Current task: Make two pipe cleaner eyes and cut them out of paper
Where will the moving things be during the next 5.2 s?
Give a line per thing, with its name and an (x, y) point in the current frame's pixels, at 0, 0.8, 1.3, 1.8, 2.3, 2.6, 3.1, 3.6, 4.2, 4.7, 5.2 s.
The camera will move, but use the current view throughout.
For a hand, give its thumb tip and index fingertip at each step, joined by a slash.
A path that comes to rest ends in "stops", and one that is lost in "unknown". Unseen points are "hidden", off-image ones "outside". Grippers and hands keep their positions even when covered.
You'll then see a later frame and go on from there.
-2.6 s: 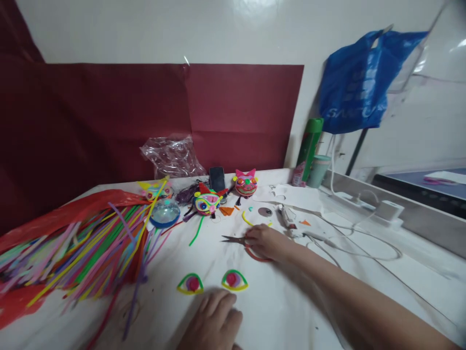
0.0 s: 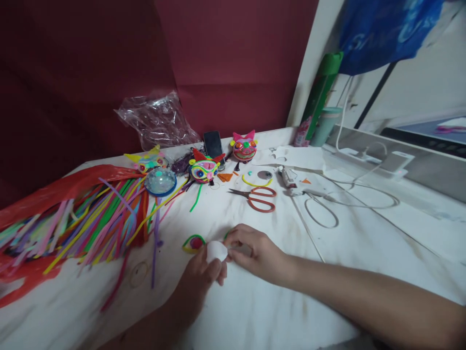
small white paper piece: (217, 252) (224, 254) (218, 251) (218, 251) (219, 252) hidden hidden hidden hidden (177, 230) (177, 230)
left hand: (224, 259)/(224, 263) (224, 258)/(223, 256) (223, 258)/(219, 243) (224, 258)/(218, 244) (223, 260)/(220, 246) (200, 234)/(195, 224) (187, 228)/(187, 217) (203, 237)/(209, 234) (227, 273)/(231, 289) (223, 264)/(227, 277) (216, 255)/(222, 264)
right hand: (231, 253)/(225, 254) (235, 259)/(219, 244) (233, 244)/(229, 248) (232, 246)/(231, 254) (229, 244)/(235, 253) (229, 236)/(232, 243) (230, 235)/(230, 240) (229, 274)/(234, 287) (233, 245)/(233, 247) (257, 194)/(256, 196) (255, 204)/(254, 200)

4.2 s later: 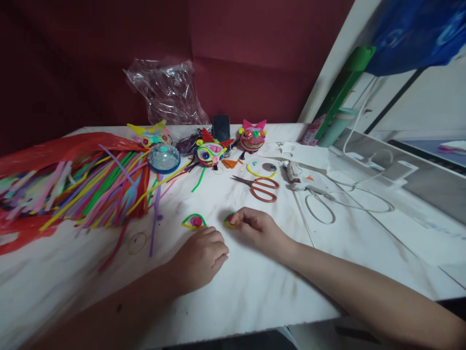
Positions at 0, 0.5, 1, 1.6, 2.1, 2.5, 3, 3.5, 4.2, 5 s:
white hot glue gun: (297, 175) (297, 175) (297, 175) (298, 174) (318, 159) (282, 182) (272, 212) (272, 213) (271, 215) (283, 203)
left hand: (225, 249)/(227, 264) (221, 241)/(224, 254) (216, 232)/(220, 241) (219, 236)/(222, 247) (216, 235)/(218, 244) (219, 236)/(221, 247) (222, 241)/(223, 252) stops
right hand: (234, 224)/(233, 227) (264, 180)/(261, 182) (257, 191)/(255, 188) (305, 185)/(307, 177) (313, 173)/(316, 165) (279, 192)/(274, 199) (269, 225)/(268, 229) unknown

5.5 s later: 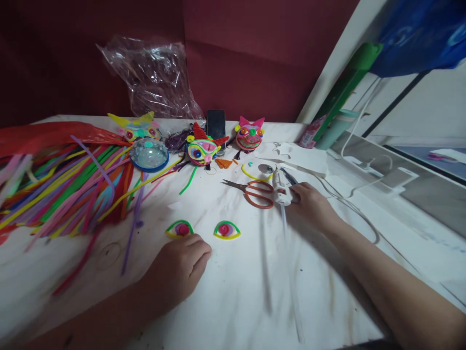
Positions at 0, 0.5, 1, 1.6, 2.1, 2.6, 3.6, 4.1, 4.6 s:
white hot glue gun: (282, 187) (286, 182) (270, 190) (268, 186) stops
left hand: (205, 250)/(209, 261) (209, 255)/(211, 267) (210, 251)/(212, 263) (214, 249)/(212, 257) (213, 249)/(206, 255) (214, 264)/(226, 264) (215, 269)/(223, 263) stops
right hand: (290, 200)/(292, 199) (291, 198)/(294, 198) (278, 204)/(276, 193) (254, 229)/(245, 230) (215, 251)/(214, 264) (228, 221)/(228, 230) (230, 226)/(221, 231) (227, 235)/(218, 237) (227, 234)/(219, 237)

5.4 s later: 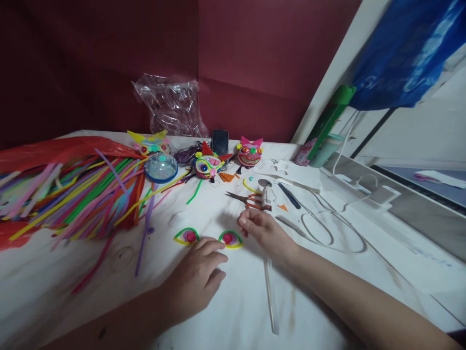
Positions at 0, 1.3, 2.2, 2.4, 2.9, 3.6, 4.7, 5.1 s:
left hand: (218, 268)/(229, 265) (216, 272)/(229, 269) (216, 269)/(229, 268) (217, 268)/(230, 268) (224, 255)/(228, 259) (221, 244)/(211, 263) (222, 273)/(229, 265) (223, 275)/(230, 266)
right hand: (238, 218)/(242, 228) (243, 211)/(248, 230) (246, 205)/(234, 212) (251, 198)/(236, 208) (245, 216)/(221, 233) (226, 250)/(223, 259) (229, 234)/(229, 244) (227, 237)/(225, 247)

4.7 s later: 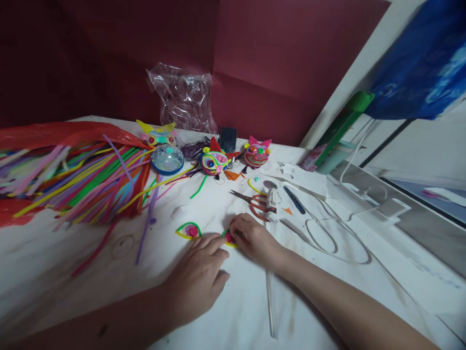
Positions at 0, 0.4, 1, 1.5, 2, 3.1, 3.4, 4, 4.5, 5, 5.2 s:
small white paper piece: (181, 214) (181, 214) (181, 214) (181, 214) hidden (188, 206) (189, 205) (190, 205) (191, 204) (199, 208) (203, 210)
green, yellow and pink pipe cleaner eye: (231, 238) (231, 238) (231, 238) (231, 238) (231, 238) (233, 238) (235, 239) (237, 240) (243, 232) (238, 241) (238, 241)
left hand: (222, 270)/(230, 263) (223, 272)/(231, 264) (222, 272)/(230, 265) (212, 244)/(222, 240) (183, 203)/(180, 196) (182, 212)/(184, 212) (183, 211)/(185, 211) (185, 212)/(186, 212) (187, 211)/(187, 209) unknown
right hand: (232, 232)/(231, 241) (230, 234)/(227, 244) (234, 237)/(225, 240) (251, 206)/(254, 214) (277, 186)/(273, 202) (236, 239)/(226, 241) (240, 236)/(226, 236) (241, 236)/(230, 240) (243, 224)/(240, 225) (264, 194)/(264, 209) (257, 204)/(260, 216)

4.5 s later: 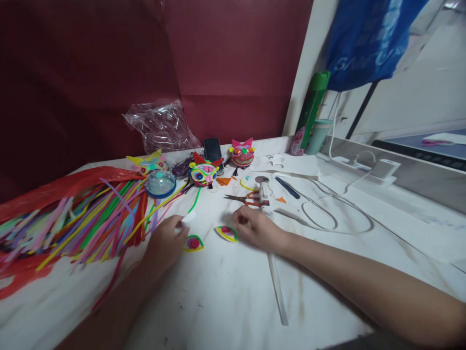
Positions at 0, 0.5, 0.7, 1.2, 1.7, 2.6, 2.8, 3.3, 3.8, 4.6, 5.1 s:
small white paper piece: (188, 220) (193, 221) (196, 222) (200, 233) (199, 242) (200, 240) (201, 243) (202, 244) (202, 244) (206, 246) (206, 246)
green, yellow and pink pipe cleaner eye: (226, 233) (217, 242) (217, 242) (217, 242) (217, 242) (217, 242) (217, 242) (217, 242) (217, 242) hidden hidden
right hand: (237, 225)/(234, 228) (247, 193)/(252, 207) (240, 204)/(248, 214) (201, 247)/(204, 237) (218, 235)/(214, 243) (216, 233)/(213, 243) (217, 232)/(215, 243) (216, 236)/(215, 244) (217, 236)/(214, 243) (215, 240)/(215, 247) (217, 240)/(218, 251)

